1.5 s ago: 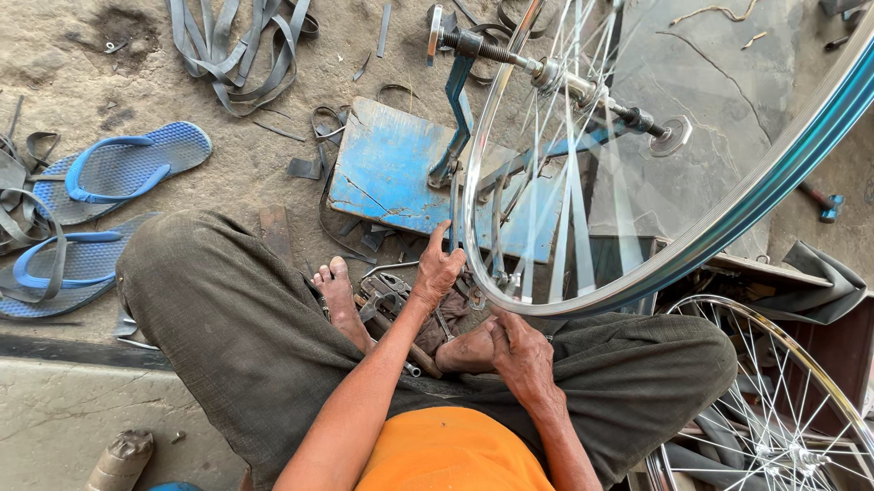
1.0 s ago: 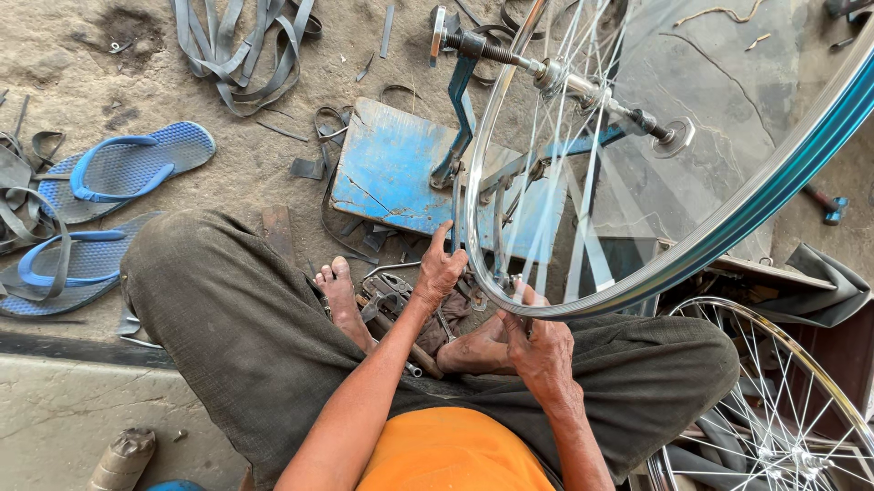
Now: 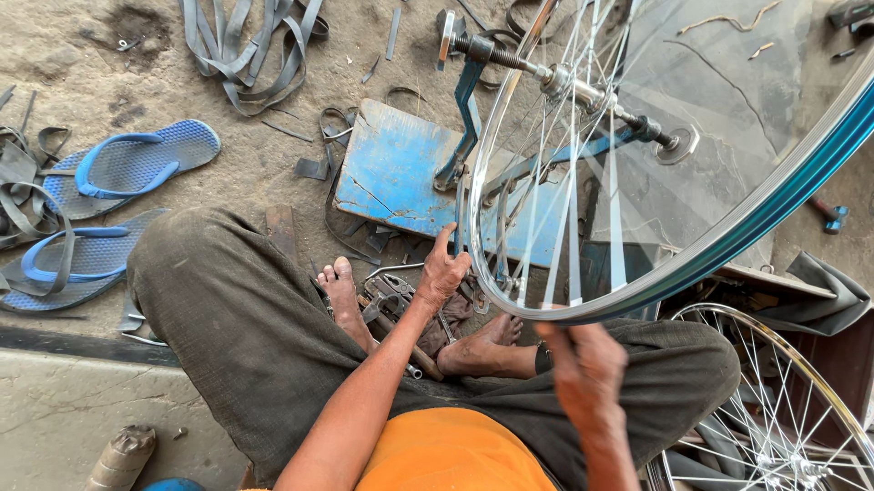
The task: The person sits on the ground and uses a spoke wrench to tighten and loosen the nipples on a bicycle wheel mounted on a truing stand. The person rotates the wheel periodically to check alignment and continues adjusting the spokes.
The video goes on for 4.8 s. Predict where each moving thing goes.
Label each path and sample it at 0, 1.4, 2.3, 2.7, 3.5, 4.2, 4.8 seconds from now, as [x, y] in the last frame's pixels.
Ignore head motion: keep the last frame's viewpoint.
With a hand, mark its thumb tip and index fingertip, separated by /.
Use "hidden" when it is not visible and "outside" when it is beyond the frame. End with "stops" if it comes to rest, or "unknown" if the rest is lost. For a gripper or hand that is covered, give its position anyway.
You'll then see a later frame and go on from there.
ring-shaped metal spoke wrench: hidden hidden hidden hidden [535, 295] [523, 258] [511, 268]
left hand: [466, 251]/[450, 218] [464, 252]/[449, 220] [456, 228]/[441, 212] [530, 235]/[507, 192] [519, 240]/[505, 208] [527, 241]/[507, 221] [529, 238]/[504, 218]
right hand: [547, 326]/[551, 309] [514, 316]/[523, 295] [508, 311]/[514, 289] [537, 320]/[530, 323] [540, 299]/[546, 279] [536, 266]/[539, 247] [522, 272]/[523, 255]

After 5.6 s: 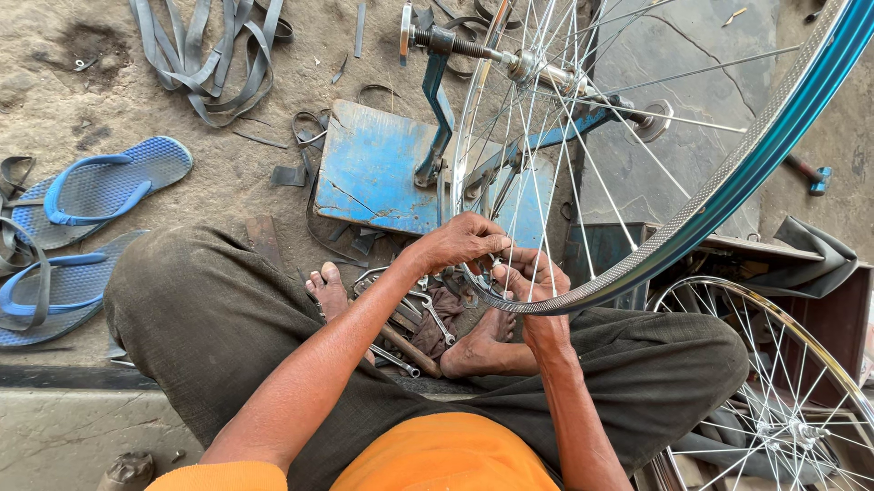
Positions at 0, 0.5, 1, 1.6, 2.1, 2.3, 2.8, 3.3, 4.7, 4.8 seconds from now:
left hand: [510, 241]/[509, 255] [490, 254]/[505, 255] [494, 259]/[487, 260] [497, 254]/[501, 230] [494, 213]/[478, 201] [510, 228]/[484, 203] [512, 245]/[490, 210] [511, 244]/[489, 211] [495, 252]/[494, 260] [494, 254]/[498, 259]

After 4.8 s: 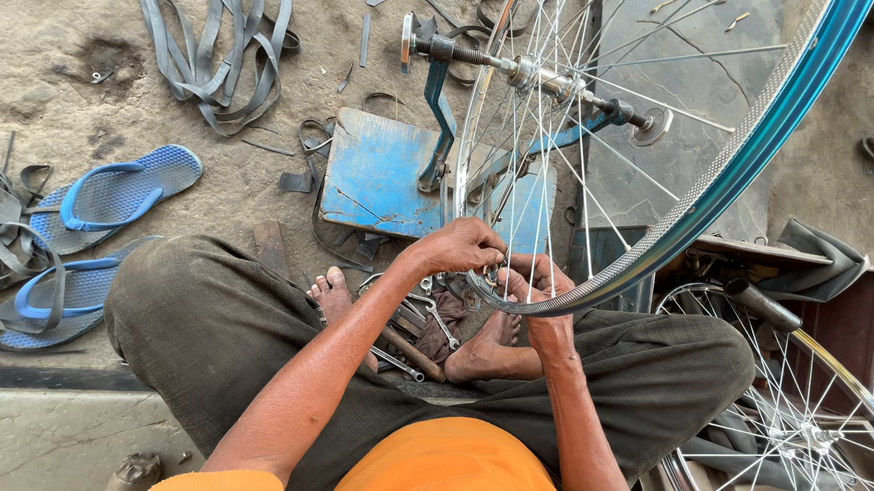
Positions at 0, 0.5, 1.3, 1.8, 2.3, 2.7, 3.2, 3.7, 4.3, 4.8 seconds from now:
ring-shaped metal spoke wrench: [494, 273] [494, 281] [504, 284] [496, 280] hidden hidden hidden hidden hidden [539, 300]
left hand: [496, 258]/[500, 262] [509, 278]/[507, 276] [484, 275]/[484, 260] [502, 267]/[472, 264] [491, 232]/[483, 227] [513, 208]/[494, 188] [513, 239]/[493, 200] [501, 228]/[490, 190] [503, 243]/[494, 203] [525, 221]/[495, 193]
right hand: [503, 274]/[506, 262] [503, 284]/[507, 265] [518, 288]/[518, 277] [503, 285]/[501, 273] [511, 271]/[508, 259] [501, 277]/[497, 271] [430, 295]/[430, 289] [438, 302]/[437, 294] [466, 316]/[461, 307] [543, 313]/[543, 287]

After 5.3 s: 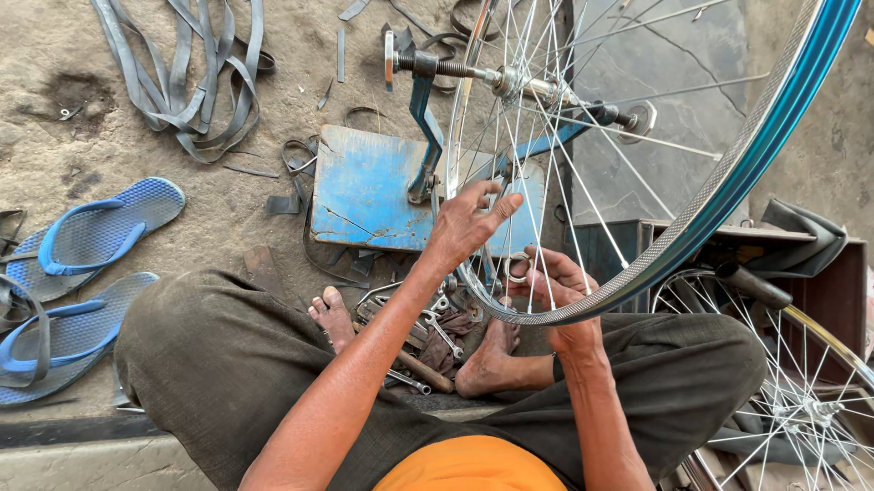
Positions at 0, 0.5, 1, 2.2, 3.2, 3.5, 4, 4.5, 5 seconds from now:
ring-shaped metal spoke wrench: [519, 269] [514, 266] [522, 267] [492, 273] [488, 265] [486, 268] [487, 284] [530, 276] [488, 272]
left hand: [516, 202]/[494, 189] [519, 218]/[498, 199] [517, 219]/[499, 199] [507, 217]/[489, 196] [496, 224]/[484, 197] [498, 224]/[484, 195] [490, 207]/[475, 186] [502, 232]/[480, 196] [503, 238]/[483, 200]
right hand: [535, 273]/[529, 251] [535, 269]/[527, 249] [539, 274]/[537, 252] [490, 281]/[492, 262] [477, 275]/[481, 263] [475, 275]/[487, 269] [480, 287]/[488, 277] [538, 280]/[538, 263] [494, 271]/[496, 252]

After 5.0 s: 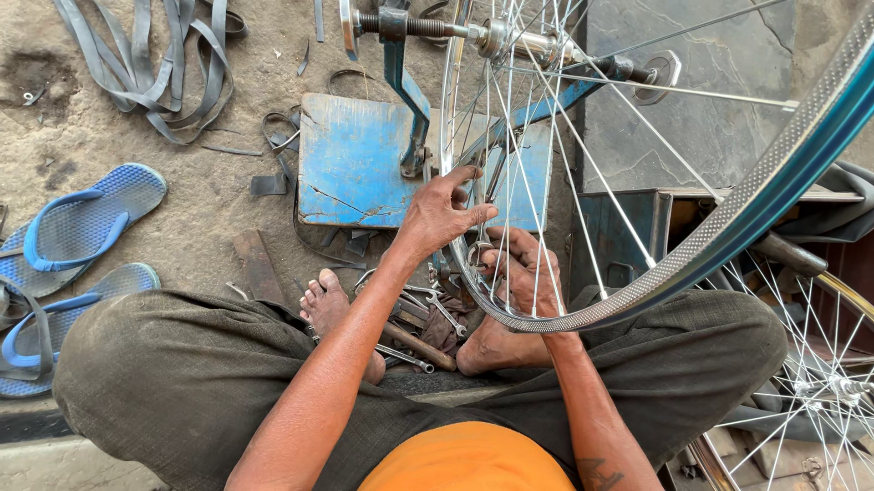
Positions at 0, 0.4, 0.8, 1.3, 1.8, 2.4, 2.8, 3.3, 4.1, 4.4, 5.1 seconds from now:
ring-shaped metal spoke wrench: [482, 254] [478, 257] [478, 255] [477, 251] [478, 260] [496, 272] [500, 271] [477, 269] [483, 246] [501, 231] [502, 243]
left hand: [498, 216]/[476, 173] [494, 225]/[476, 171] [492, 224]/[475, 173] [492, 221]/[474, 171] [494, 223]/[467, 182] [491, 282]/[508, 261] [492, 282]/[489, 263] [496, 252]/[468, 255] [494, 211]/[476, 214] [506, 236]/[486, 194] [497, 230]/[480, 196]
right hand: [488, 254]/[491, 232] [479, 258]/[478, 241] [469, 261]/[485, 264] [470, 254]/[487, 269] [479, 263]/[474, 259] [506, 281]/[507, 246] [515, 275]/[512, 251] [485, 283]/[489, 252] [483, 253]/[482, 230] [506, 234]/[509, 220] [504, 251]/[507, 237]

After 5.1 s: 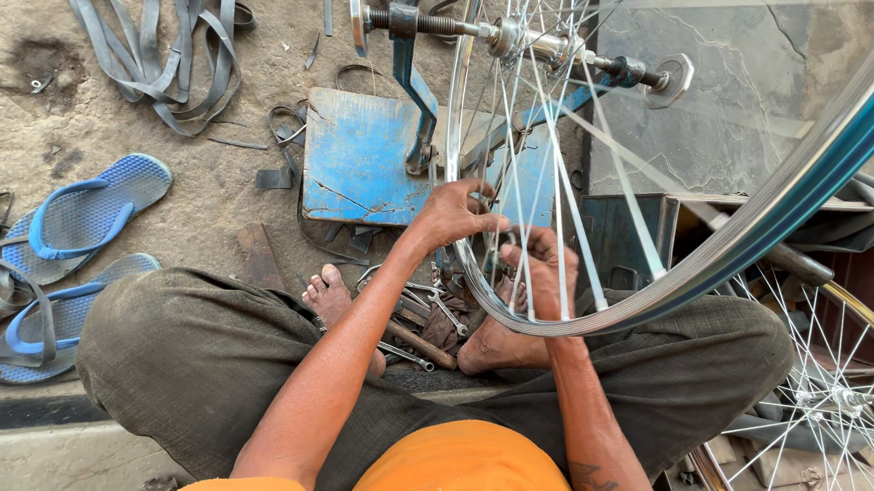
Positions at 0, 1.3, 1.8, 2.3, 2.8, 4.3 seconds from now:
blue-rimmed bicycle wheel: [546, 48] [547, 49] [540, 47] [530, 48] [525, 52] [501, 53]
ring-shaped metal spoke wrench: [508, 243] [524, 235] [526, 235] [617, 258] hidden hidden
left hand: [503, 229]/[488, 195] [466, 173]/[452, 161] [468, 176]/[455, 160] [431, 192]/[422, 184] [442, 213]/[420, 209] [402, 205]/[386, 195]
right hand: [510, 250]/[513, 236] [526, 240]/[534, 223] [530, 238]/[539, 221] [646, 236]/[621, 237] [745, 231]/[743, 196] [484, 341]/[482, 326]

